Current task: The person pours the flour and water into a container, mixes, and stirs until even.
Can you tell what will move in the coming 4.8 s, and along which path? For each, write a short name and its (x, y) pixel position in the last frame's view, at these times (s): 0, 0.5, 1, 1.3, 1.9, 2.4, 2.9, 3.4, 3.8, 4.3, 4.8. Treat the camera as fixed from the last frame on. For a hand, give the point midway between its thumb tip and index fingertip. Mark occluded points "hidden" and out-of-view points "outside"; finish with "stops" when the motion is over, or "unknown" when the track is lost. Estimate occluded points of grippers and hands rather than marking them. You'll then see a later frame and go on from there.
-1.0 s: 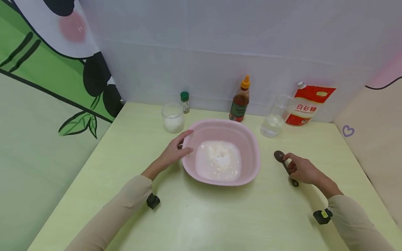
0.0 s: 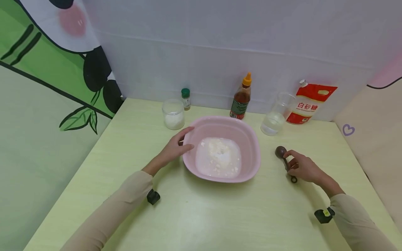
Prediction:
brown measuring spoon: (283, 155) (278, 147) (266, 133) (247, 132) (224, 146) (225, 146) (223, 146) (223, 161) (228, 149) (224, 148) (224, 156)
right hand: (278, 165) (278, 158) (268, 145) (252, 143) (233, 144) (232, 143) (226, 143) (226, 153) (230, 143) (226, 144) (227, 153)

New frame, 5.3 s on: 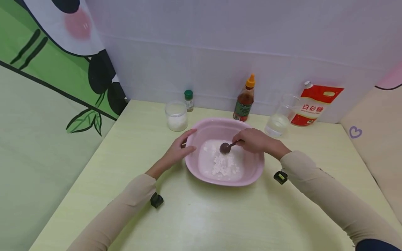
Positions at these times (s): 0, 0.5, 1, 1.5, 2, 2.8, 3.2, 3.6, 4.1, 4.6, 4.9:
brown measuring spoon: (227, 147) (233, 164) (223, 161) (229, 147) (222, 144) (214, 159) (230, 143) (225, 144) (219, 145) (240, 160) (213, 160)
right hand: (229, 145) (235, 153) (226, 154) (231, 143) (225, 140) (218, 151) (229, 141) unknown

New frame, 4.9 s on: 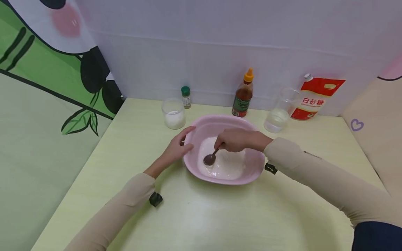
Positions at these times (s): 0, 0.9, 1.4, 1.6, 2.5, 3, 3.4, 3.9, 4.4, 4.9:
brown measuring spoon: (211, 158) (223, 168) (221, 141) (227, 141) (229, 142) (219, 145) (211, 147) (239, 159) (216, 143) (215, 155)
right hand: (213, 150) (223, 157) (224, 137) (227, 138) (229, 138) unknown

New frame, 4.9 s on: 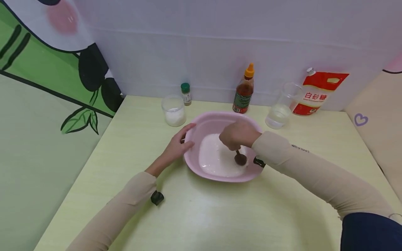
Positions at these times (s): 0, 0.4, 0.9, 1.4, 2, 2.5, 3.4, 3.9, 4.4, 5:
brown measuring spoon: (216, 153) (215, 164) (221, 135) (233, 166) (213, 139) (233, 161) (222, 149) (220, 137) (234, 166) (242, 144)

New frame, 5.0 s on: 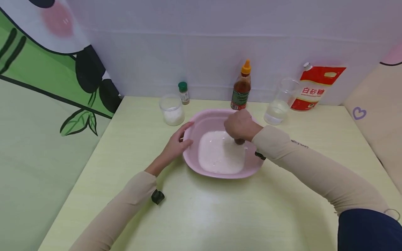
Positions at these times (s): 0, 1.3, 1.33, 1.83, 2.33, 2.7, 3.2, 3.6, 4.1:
brown measuring spoon: (239, 141) (230, 161) (228, 162) (223, 135) (223, 162) (218, 138) (226, 160) (215, 158) (235, 141)
right hand: (231, 132) (229, 145) (228, 147) (219, 134) (224, 147) (219, 133) (225, 145) (219, 144) (227, 134)

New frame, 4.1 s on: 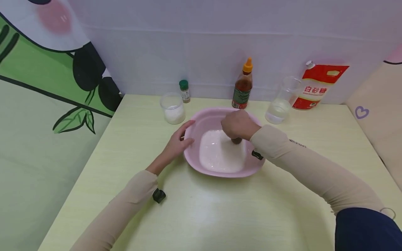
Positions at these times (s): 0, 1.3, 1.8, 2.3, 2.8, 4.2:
brown measuring spoon: (236, 140) (209, 158) (214, 130) (234, 161) (209, 138) (240, 140)
right hand: (229, 133) (215, 149) (220, 125) (230, 145) (217, 131) (234, 132)

